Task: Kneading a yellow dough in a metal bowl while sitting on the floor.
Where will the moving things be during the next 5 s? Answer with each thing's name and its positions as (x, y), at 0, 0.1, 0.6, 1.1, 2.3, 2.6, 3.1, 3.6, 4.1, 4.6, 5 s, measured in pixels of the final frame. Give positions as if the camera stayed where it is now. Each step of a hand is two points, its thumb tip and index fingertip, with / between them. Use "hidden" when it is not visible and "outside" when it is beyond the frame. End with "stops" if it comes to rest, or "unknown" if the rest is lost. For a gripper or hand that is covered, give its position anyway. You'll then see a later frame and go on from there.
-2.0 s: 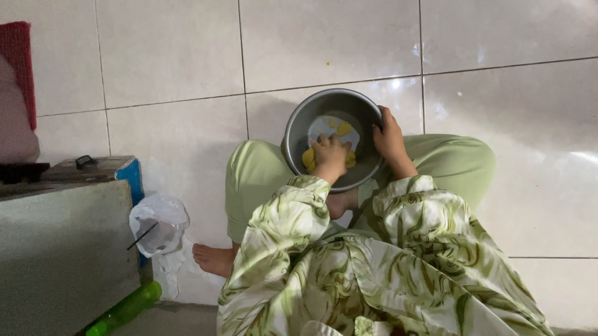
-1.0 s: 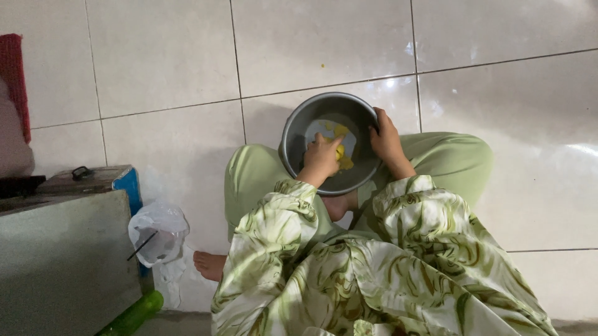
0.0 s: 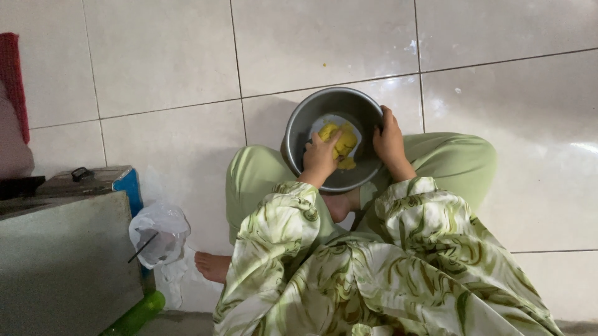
yellow dough: (336, 140) (337, 139) (343, 153) (351, 152) (345, 139) (341, 156) (344, 140) (346, 145) (345, 143) (345, 147) (344, 142)
left hand: (338, 158)/(338, 133) (335, 156)/(337, 131) (344, 168)/(344, 140) (357, 170)/(353, 137) (350, 156)/(342, 121) (343, 173)/(346, 140) (350, 152)/(345, 126) (357, 163)/(339, 123) (349, 159)/(347, 127) (353, 165)/(353, 135) (348, 154)/(352, 129)

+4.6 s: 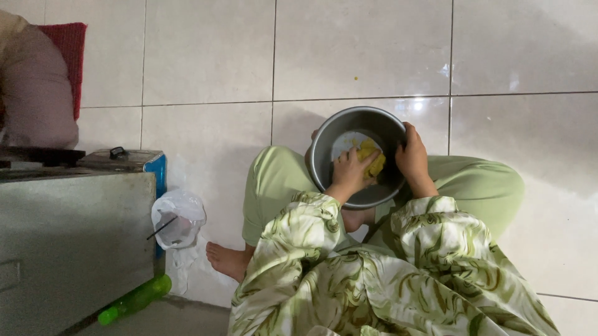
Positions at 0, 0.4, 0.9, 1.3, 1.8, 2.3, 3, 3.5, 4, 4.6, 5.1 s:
left hand: (373, 179)/(376, 150) (369, 168)/(376, 144) (360, 178)/(379, 153) (362, 173)/(367, 138) (354, 172)/(372, 142) (363, 175)/(375, 147) (361, 175)/(374, 146) (360, 180)/(368, 149) (364, 176)/(373, 147) (359, 180)/(371, 154) (362, 188)/(377, 151)

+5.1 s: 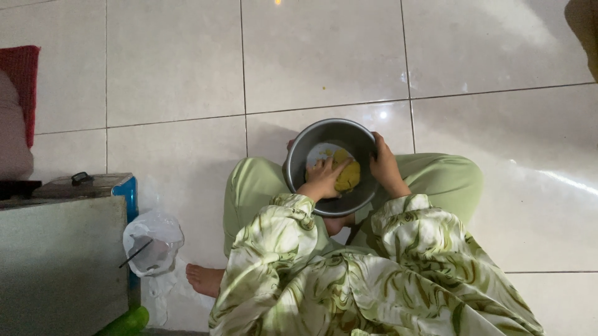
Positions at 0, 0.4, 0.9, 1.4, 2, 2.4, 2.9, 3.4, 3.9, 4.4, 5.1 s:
yellow dough: (341, 175) (342, 175) (338, 169) (340, 168) (343, 165) (333, 168) (334, 158) (345, 174) (342, 170) (339, 171) (334, 172)
round metal bowl: (333, 167) (333, 167) (333, 166) (335, 166) (336, 166) (343, 166) (344, 168) (343, 169) (343, 168) (343, 171) (348, 170)
left hand: (337, 195)/(348, 158) (341, 186)/(351, 160) (337, 184)/(355, 157) (338, 184)/(354, 159) (324, 186)/(352, 161) (311, 139)/(317, 132) (310, 145)/(311, 129) (309, 145)/(312, 129) (306, 147)/(308, 130) (308, 148)/(311, 131) (312, 148)/(316, 131)
right hand: (372, 155)/(371, 129) (372, 154)/(370, 129) (371, 152)/(371, 128) (371, 152)/(370, 129) (371, 152)/(372, 130) (337, 181)/(327, 154) (326, 168)/(333, 142) (345, 190)/(348, 161) (342, 174)/(342, 150) (339, 176)/(341, 154) (336, 191)/(331, 159)

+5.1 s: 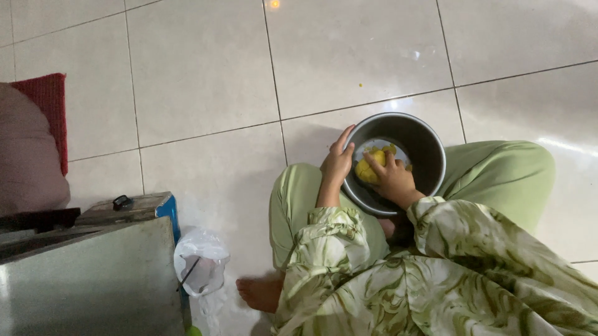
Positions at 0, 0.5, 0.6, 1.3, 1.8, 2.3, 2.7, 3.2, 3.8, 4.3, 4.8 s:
yellow dough: (373, 167) (375, 162) (378, 161) (381, 149) (382, 161) (387, 159) (384, 157) (373, 174) (382, 161) (382, 177) (378, 185)
right hand: (376, 186)/(369, 153) (371, 174)/(380, 140) (373, 175)/(382, 140) (378, 167)/(394, 131) (379, 178)/(378, 145) (386, 186)/(399, 138) (384, 173)/(395, 145) (366, 190)/(375, 153) (373, 169)/(373, 138) (378, 178)/(370, 157) (382, 202)/(371, 173)

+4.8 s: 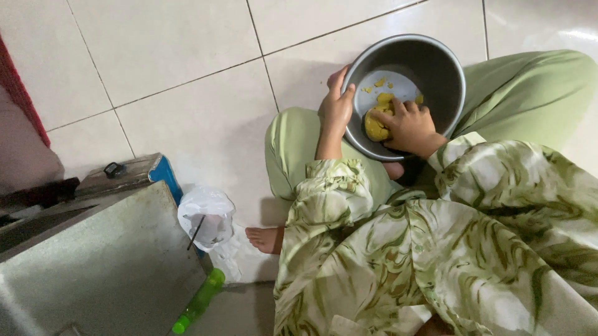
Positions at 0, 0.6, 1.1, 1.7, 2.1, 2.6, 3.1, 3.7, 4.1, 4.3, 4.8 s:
yellow dough: (385, 122) (389, 98) (377, 102) (374, 104) (382, 93) (381, 111) (376, 93) (373, 107) stops
left hand: (353, 85)/(349, 67) (346, 90)/(340, 74) (347, 99)/(345, 76) (346, 97)/(345, 73) (346, 97)/(343, 73) (353, 90)/(346, 70) (353, 89)/(345, 68) (345, 98)/(342, 73) stops
right hand: (389, 142)/(375, 110) (384, 104)/(390, 78) (370, 113)/(380, 85) (370, 129)/(374, 88) (379, 107)/(389, 67) (391, 126)/(378, 95) (370, 110)/(384, 74) (395, 94)/(376, 81) (405, 123)/(401, 106) (402, 126)/(401, 114) (392, 124)/(391, 114)

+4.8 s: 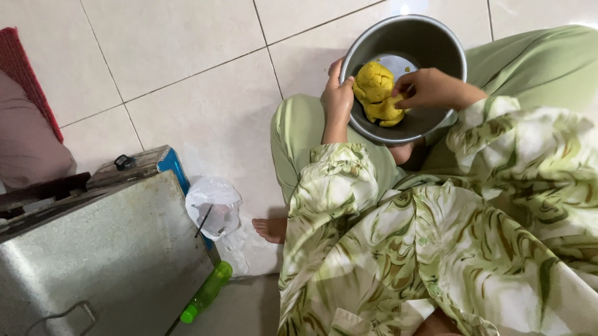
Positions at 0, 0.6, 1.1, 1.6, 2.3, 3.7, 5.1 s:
yellow dough: (379, 93) (374, 87) (403, 73) (383, 80) (391, 76) (385, 76) (390, 94)
round metal bowl: (403, 78) (406, 82) (404, 77) (415, 71) (412, 83) (397, 77) (397, 77)
left hand: (348, 81)/(346, 58) (354, 74)/(344, 56) (352, 75)/(343, 54) (355, 70)/(352, 44) (349, 75)/(353, 50) (370, 88)/(376, 50) (377, 114)/(379, 77)
right hand: (398, 109)/(397, 98) (365, 104)/(374, 65) (395, 81)/(394, 39) (387, 97)/(368, 65) (386, 90)/(383, 49) (391, 98)/(384, 53) (403, 105)/(390, 69)

